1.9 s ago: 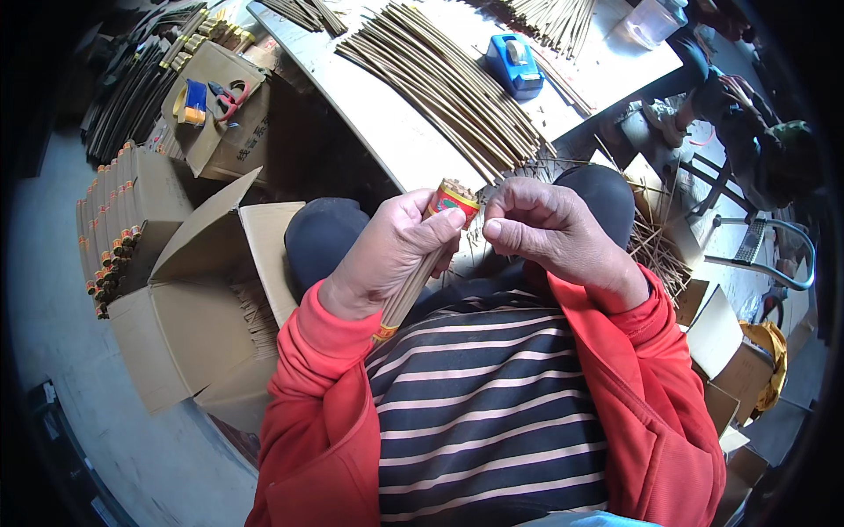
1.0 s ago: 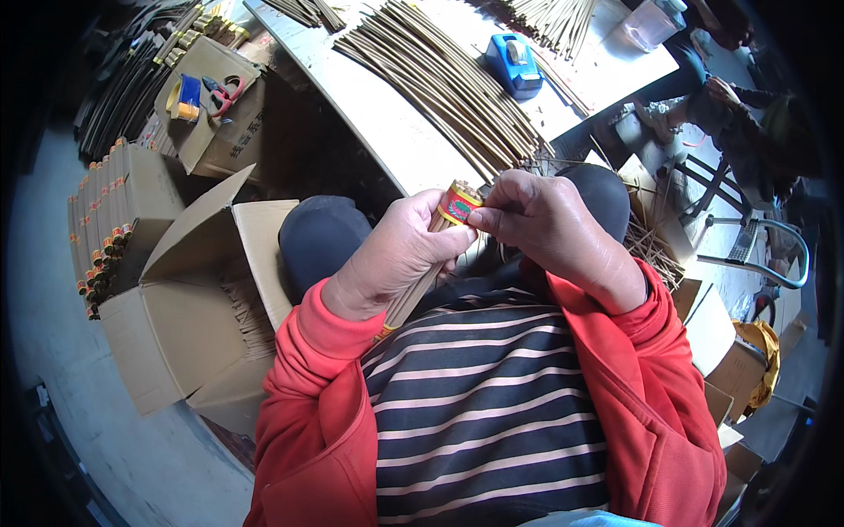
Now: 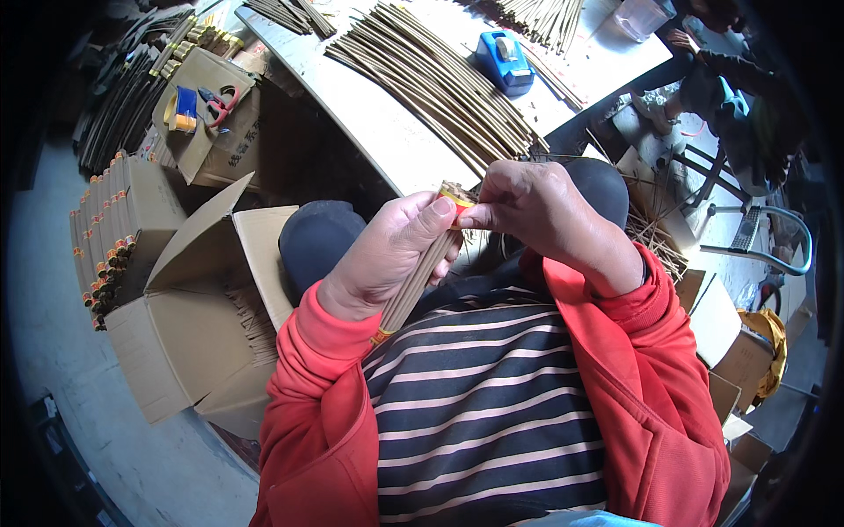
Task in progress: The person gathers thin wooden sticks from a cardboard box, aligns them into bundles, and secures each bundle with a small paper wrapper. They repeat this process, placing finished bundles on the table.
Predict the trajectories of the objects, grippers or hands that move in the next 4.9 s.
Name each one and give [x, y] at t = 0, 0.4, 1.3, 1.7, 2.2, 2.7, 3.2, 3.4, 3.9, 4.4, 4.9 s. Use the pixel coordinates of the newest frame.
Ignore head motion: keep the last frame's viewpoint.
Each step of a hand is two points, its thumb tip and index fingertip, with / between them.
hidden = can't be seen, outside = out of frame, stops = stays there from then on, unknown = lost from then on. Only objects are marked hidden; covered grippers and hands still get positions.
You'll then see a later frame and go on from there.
banded bundle of wooden sticks: [410, 287] [407, 285] [413, 294] [213, 323] [386, 83] [448, 129] [406, 63] [339, 84] [387, 167] [394, 206] [398, 200]
left hand: [442, 190]/[461, 226] [426, 188]/[462, 225] [438, 195]/[486, 227] unknown
right hand: [466, 221]/[489, 204] [463, 225]/[479, 201] [474, 193]/[455, 169] [487, 183]/[472, 165] [504, 184]/[490, 170] [492, 183]/[477, 64] [354, 125]/[364, 100] [350, 162]/[338, 117] [381, 207]/[400, 182] [389, 270]/[388, 223] [385, 236]/[391, 193]

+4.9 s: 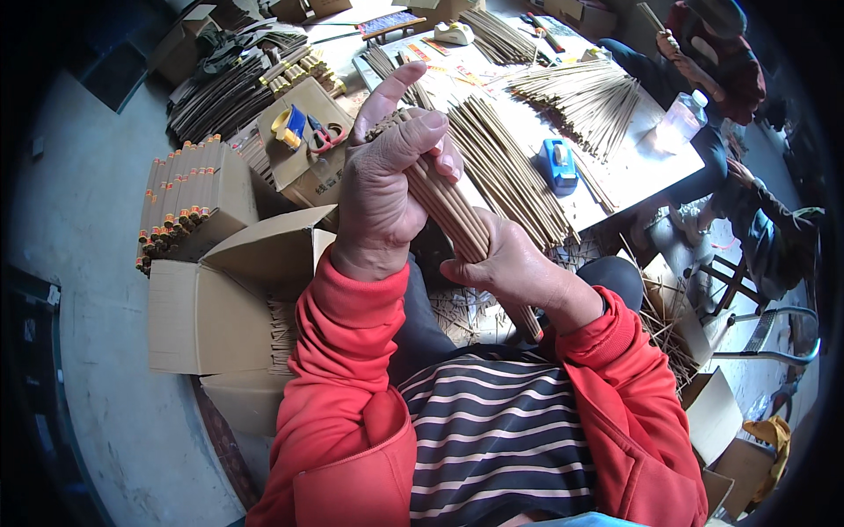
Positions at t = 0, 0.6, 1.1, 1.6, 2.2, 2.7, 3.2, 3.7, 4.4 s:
banded bundle of wooden sticks: [467, 235] [467, 169] [462, 179] [464, 153] [462, 162] [463, 126] [463, 132] [492, 132] [457, 354]
left hand: [431, 119]/[421, 72] [515, 83]/[459, 6] [461, 68]/[419, 23] [497, 67]/outside [500, 93]/[387, 31] [543, 117]/[511, 117] [495, 99]/[485, 103] [512, 166]/[518, 128] [517, 302]/[527, 310]
right hand: [447, 265]/[457, 240] [426, 203]/[427, 166] [436, 202]/[445, 184] [423, 180]/[430, 143] [428, 183]/[440, 150] [437, 185]/[448, 98] [426, 181]/[432, 133] [557, 208]/[540, 89] [512, 261]/[517, 267]

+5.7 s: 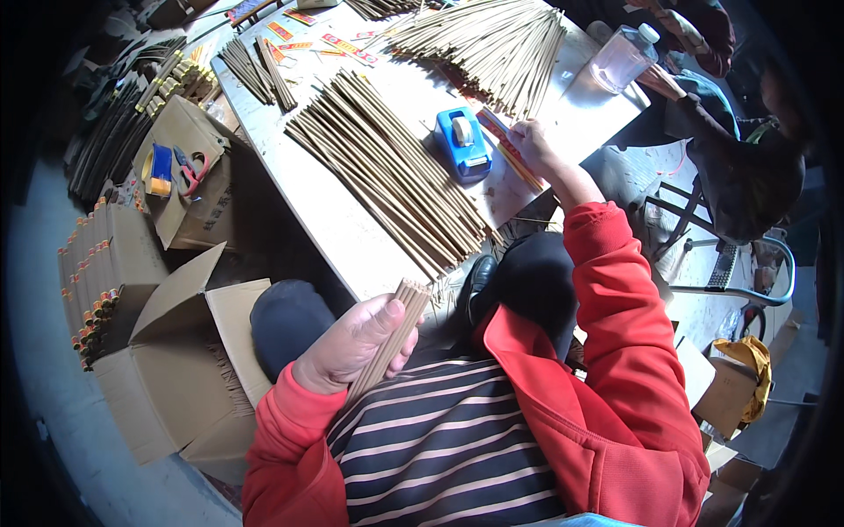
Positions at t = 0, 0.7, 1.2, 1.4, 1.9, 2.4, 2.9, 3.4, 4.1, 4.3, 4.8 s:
banded bundle of wooden sticks: [382, 356] [383, 356] [383, 354] [383, 353] [376, 360] [369, 368] [367, 387] [365, 391] [367, 410] stops
red and yellow paper wrapper: [508, 142] [503, 157] [505, 156] [505, 155] [505, 156] [524, 106] [515, 160] [517, 149] [436, 366] [438, 373] [409, 362]
right hand: [507, 137]/[512, 138] [497, 149]/[503, 149] [497, 145]/[501, 147] [499, 145]/[503, 146] [500, 142]/[503, 145] [539, 127]/[542, 122] [530, 133]/[516, 131] [525, 164]/[517, 162] [433, 343]/[414, 345] [409, 350]/[406, 361] [399, 366]/[419, 368]

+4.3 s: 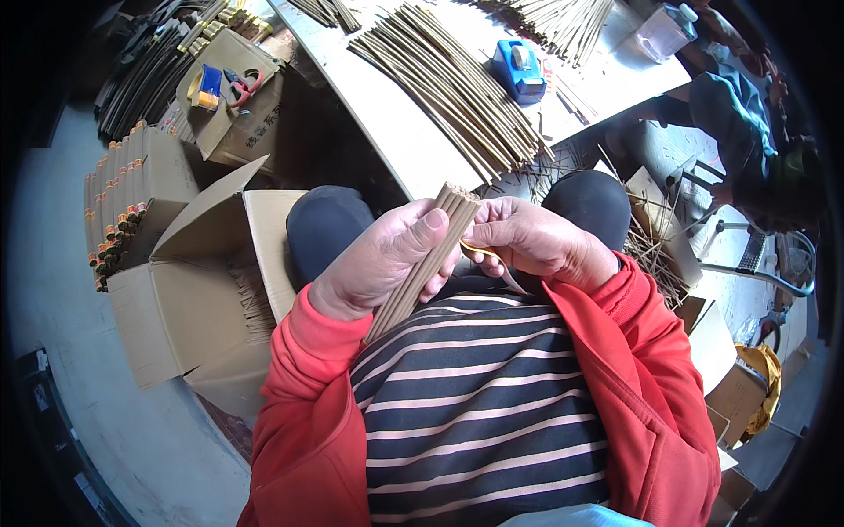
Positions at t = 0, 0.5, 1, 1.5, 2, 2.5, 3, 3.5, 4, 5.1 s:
banded bundle of wooden sticks: [409, 287] [409, 291] [413, 290] [417, 289] [416, 290] [418, 290] [418, 290] [419, 292] [422, 287] [446, 282]
red and yellow paper wrapper: [492, 258] [467, 230] [468, 225] [467, 221] [470, 220] [467, 225] [465, 223] [464, 222] [462, 226] [476, 224]
left hand: [436, 204]/[463, 230] [445, 207]/[470, 197] [433, 205]/[460, 185] [435, 203]/[459, 183] [442, 206]/[462, 191] [440, 208]/[461, 194] [445, 217]/[459, 192] [446, 211]/[462, 194] [442, 212]/[462, 196] [467, 221]/[465, 188]
right hand: [466, 225]/[459, 242] [461, 224]/[478, 238] [457, 214]/[478, 234] [458, 213]/[478, 228] [468, 225]/[492, 229] [467, 231]/[490, 231] [466, 227]/[495, 235] [468, 234]/[493, 226] [464, 239]/[489, 228] [483, 241]/[489, 236]

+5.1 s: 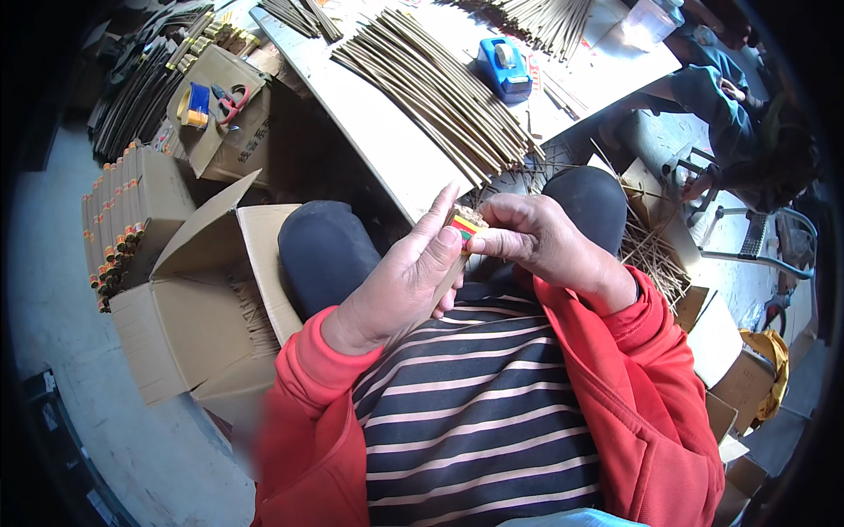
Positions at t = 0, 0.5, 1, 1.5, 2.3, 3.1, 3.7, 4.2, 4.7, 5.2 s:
banded bundle of wooden sticks: [437, 292] [457, 304] [475, 313] [478, 313] [470, 313] [463, 307] [458, 305] [445, 310] [421, 308] [426, 305]
red and yellow paper wrapper: [464, 232] [490, 249] [509, 250] [517, 256] [516, 263] [524, 285] [517, 282] [516, 288] [480, 258] [462, 243]
left hand: [453, 230]/[453, 195] [479, 249]/[464, 194] [511, 256]/[517, 260] [518, 255]/[519, 290] [501, 264]/[519, 273] [489, 240]/[517, 260] [481, 241]/[511, 260] [470, 239]/[507, 259] [451, 229]/[475, 245] [456, 233]/[476, 243]
right hand: [472, 249]/[478, 242] [500, 279]/[480, 245] [522, 292]/[496, 255] [528, 275]/[503, 250] [522, 267]/[505, 253] [520, 272]/[503, 260] [517, 273]/[501, 262] [517, 278]/[492, 263] [530, 297]/[521, 244] [474, 250]/[474, 252]

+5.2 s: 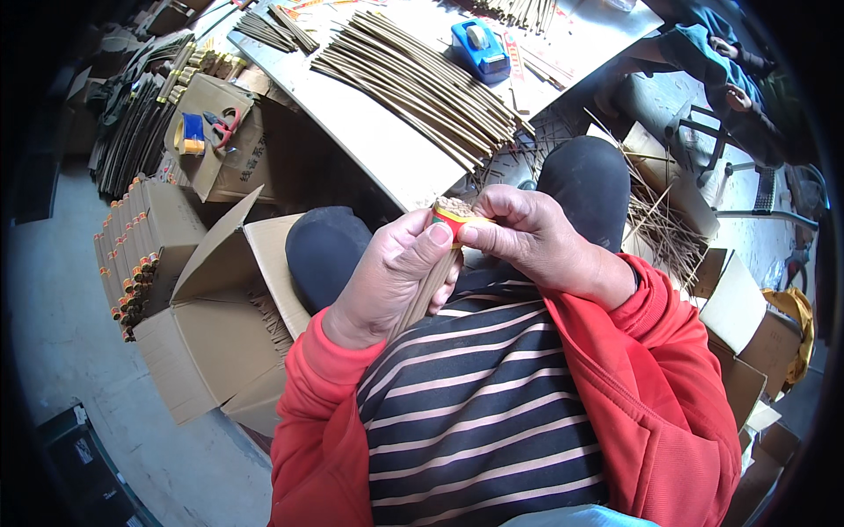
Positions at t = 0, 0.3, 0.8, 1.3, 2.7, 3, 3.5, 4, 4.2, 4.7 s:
banded bundle of wooden sticks: [422, 295] [420, 294] [424, 294] [428, 292] [424, 275] [418, 263] [413, 248] stops
red and yellow paper wrapper: [451, 229] [452, 234] [458, 238] [463, 239] [452, 208] [445, 200] stops
left hand: [440, 220]/[467, 227] [432, 224]/[464, 234] [432, 222]/[471, 238] [438, 221]/[475, 242] [456, 212]/[466, 220] [446, 196]/[457, 216] [440, 182]/[451, 211] [440, 185]/[449, 215] stops
right hand: [463, 234]/[466, 237] [469, 241]/[469, 240] [475, 253]/[488, 241] [476, 253]/[499, 238] [463, 222]/[451, 180] [462, 198]/[447, 163] [486, 51]/[496, 55] [501, 52]/[503, 55] [501, 44]/[502, 49] [513, 58]/[514, 64]

